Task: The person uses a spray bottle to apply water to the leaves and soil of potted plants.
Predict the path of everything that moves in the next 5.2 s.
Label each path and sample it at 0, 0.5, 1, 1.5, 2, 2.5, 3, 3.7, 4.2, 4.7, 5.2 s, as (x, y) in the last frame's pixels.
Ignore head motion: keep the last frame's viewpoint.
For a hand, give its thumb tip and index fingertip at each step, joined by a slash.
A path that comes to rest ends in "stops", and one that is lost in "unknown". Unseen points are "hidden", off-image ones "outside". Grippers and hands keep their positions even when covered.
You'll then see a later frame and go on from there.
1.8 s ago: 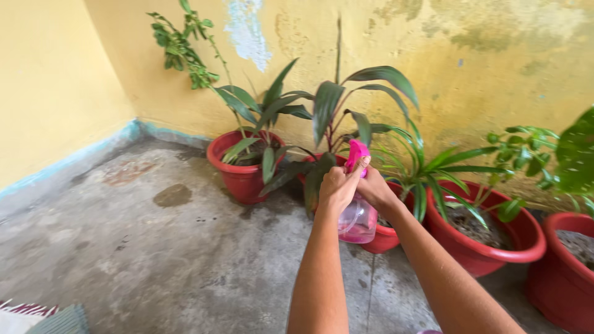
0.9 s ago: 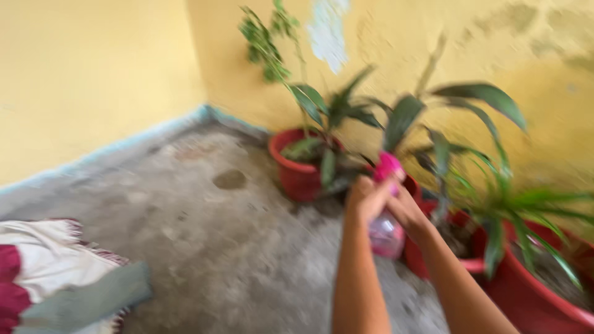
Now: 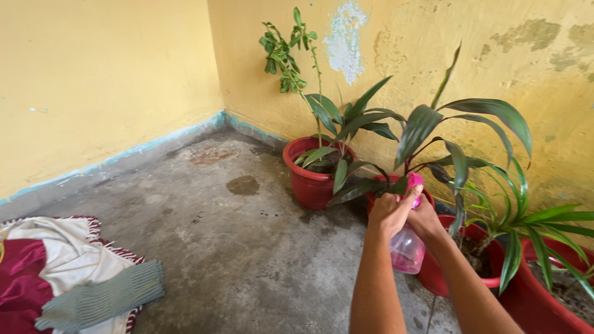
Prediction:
pink spray bottle: (407, 234) (415, 239) (425, 238) (443, 238) (438, 242) (434, 241) (422, 243) (414, 233) (429, 230) (436, 236) (433, 237)
left hand: (421, 186)/(407, 197) (424, 186)/(404, 199) (444, 201)/(435, 209) (468, 201)/(445, 216) (464, 210)/(454, 219) (458, 212)/(442, 206) (442, 207)/(437, 210) (434, 200)/(425, 207) (455, 199)/(448, 211) (466, 199)/(449, 219) (462, 202)/(452, 222)
right hand: (395, 203)/(404, 195) (405, 216)/(402, 211) (417, 212)/(414, 208) (439, 208)/(445, 211) (439, 210)/(439, 216) (431, 207)/(436, 206) (430, 206)/(437, 204) (409, 210)/(421, 200) (425, 201)/(439, 197) (431, 209)/(431, 203) (432, 208)/(442, 206)

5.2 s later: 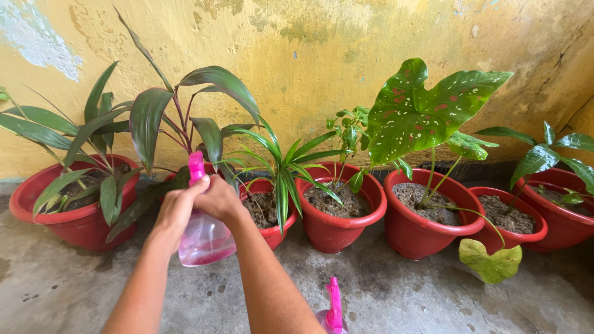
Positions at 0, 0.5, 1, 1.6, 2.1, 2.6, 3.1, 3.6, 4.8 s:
pink spray bottle: (203, 224) (217, 231) (235, 254) (242, 239) (231, 225) (235, 241) (250, 275) (265, 283) (268, 278)
left hand: (205, 179)/(212, 200) (217, 187)/(225, 205) (233, 214)/(235, 236) (238, 202)/(242, 215) (234, 190)/(228, 207) (235, 206)/(234, 223) (248, 237)/(250, 251) (266, 244)/(268, 259) (273, 241)/(264, 259)
right hand: (190, 196)/(207, 185) (200, 202)/(221, 193) (221, 233)/(230, 225) (225, 215)/(240, 203) (219, 204)/(233, 186) (221, 222)/(230, 217) (237, 252)/(251, 236) (254, 255)/(265, 243) (257, 257)/(265, 241)

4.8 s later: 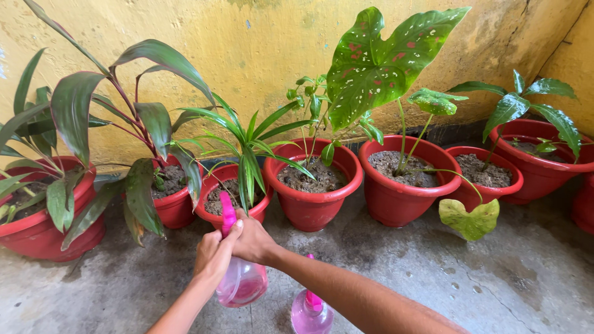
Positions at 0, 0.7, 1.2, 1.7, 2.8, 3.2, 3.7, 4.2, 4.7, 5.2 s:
pink spray bottle: (238, 263) (238, 262) (237, 259) (231, 246) (230, 217) (235, 212) (243, 215) (201, 190) (144, 208) (137, 216)
left hand: (239, 223)/(233, 244) (238, 224)/(233, 242) (234, 222)/(231, 235) (229, 205)/(218, 230) (224, 176)/(236, 188) (231, 176)/(234, 194) (236, 173)/(230, 197) (179, 142)/(199, 162) (151, 169)/(148, 175) (135, 177)/(126, 194)
right hand: (221, 242)/(232, 224) (219, 242)/(230, 221) (220, 236)/(235, 218) (214, 218)/(235, 203) (210, 195)/(226, 181) (220, 186)/(231, 176) (223, 188)/(240, 179) (212, 163)/(198, 175) (168, 180)/(156, 198) (160, 186)/(156, 202)

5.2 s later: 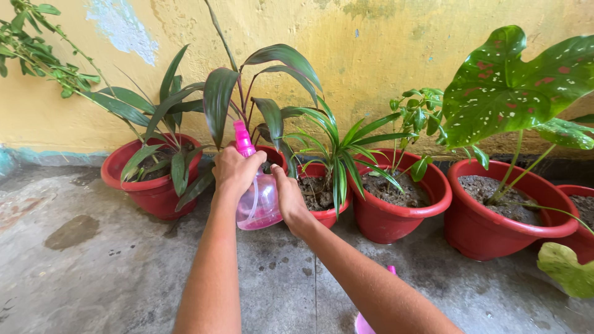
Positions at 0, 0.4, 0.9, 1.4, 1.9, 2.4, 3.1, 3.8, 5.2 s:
left hand: (262, 154)/(252, 167) (263, 152)/(256, 157) (261, 156)/(251, 171) (259, 158)/(253, 162) (254, 150)/(249, 165) (262, 150)/(251, 145) (256, 149)/(249, 160) (267, 145)/(254, 151) (264, 149)/(257, 150)

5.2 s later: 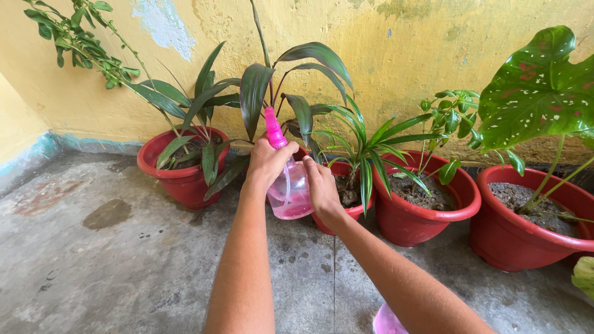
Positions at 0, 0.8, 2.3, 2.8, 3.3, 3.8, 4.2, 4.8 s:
pink spray bottle: (286, 174) (292, 176) (211, 163) (176, 171) (178, 177) (183, 182) (190, 190) (190, 174)
left hand: (295, 147)/(286, 148) (301, 148)/(296, 149) (228, 139)/(219, 137) (180, 144)/(174, 153) (182, 148)/(164, 138) (186, 153)/(177, 152) (190, 161)/(186, 162) (196, 145)/(187, 153)
right hand: (309, 156)/(300, 169) (319, 161)/(305, 171) (240, 143)/(230, 158) (199, 146)/(194, 158) (201, 153)/(193, 167) (204, 159)/(198, 170) (207, 169)/(208, 179) (213, 154)/(200, 169)

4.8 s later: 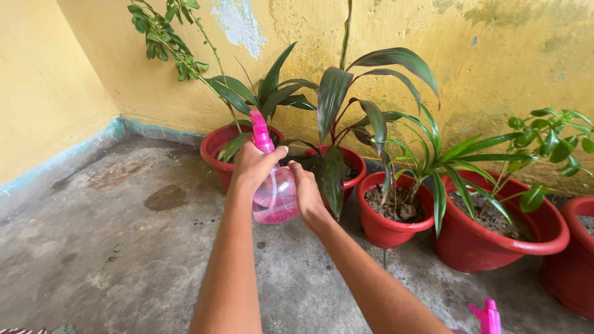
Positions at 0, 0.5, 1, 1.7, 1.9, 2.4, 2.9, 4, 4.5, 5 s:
pink spray bottle: (271, 178) (273, 178) (326, 177) (373, 207) (370, 211) (369, 212) (371, 211) (386, 200) (381, 205) (384, 214)
left hand: (283, 151)/(271, 157) (279, 146)/(266, 146) (344, 142)/(333, 150) (389, 180)/(374, 183) (385, 184)/(372, 186) (384, 184)/(368, 192) (390, 183)/(375, 183) (404, 173)/(392, 177) (398, 176)/(385, 181) (396, 190)/(384, 197)
right hand: (295, 161)/(278, 174) (297, 162)/(276, 172) (353, 161)/(335, 174) (396, 190)/(377, 204) (394, 190)/(379, 208) (392, 189)/(380, 214) (395, 190)/(383, 209) (410, 183)/(395, 200) (404, 185)/(390, 203) (400, 194)/(378, 204)

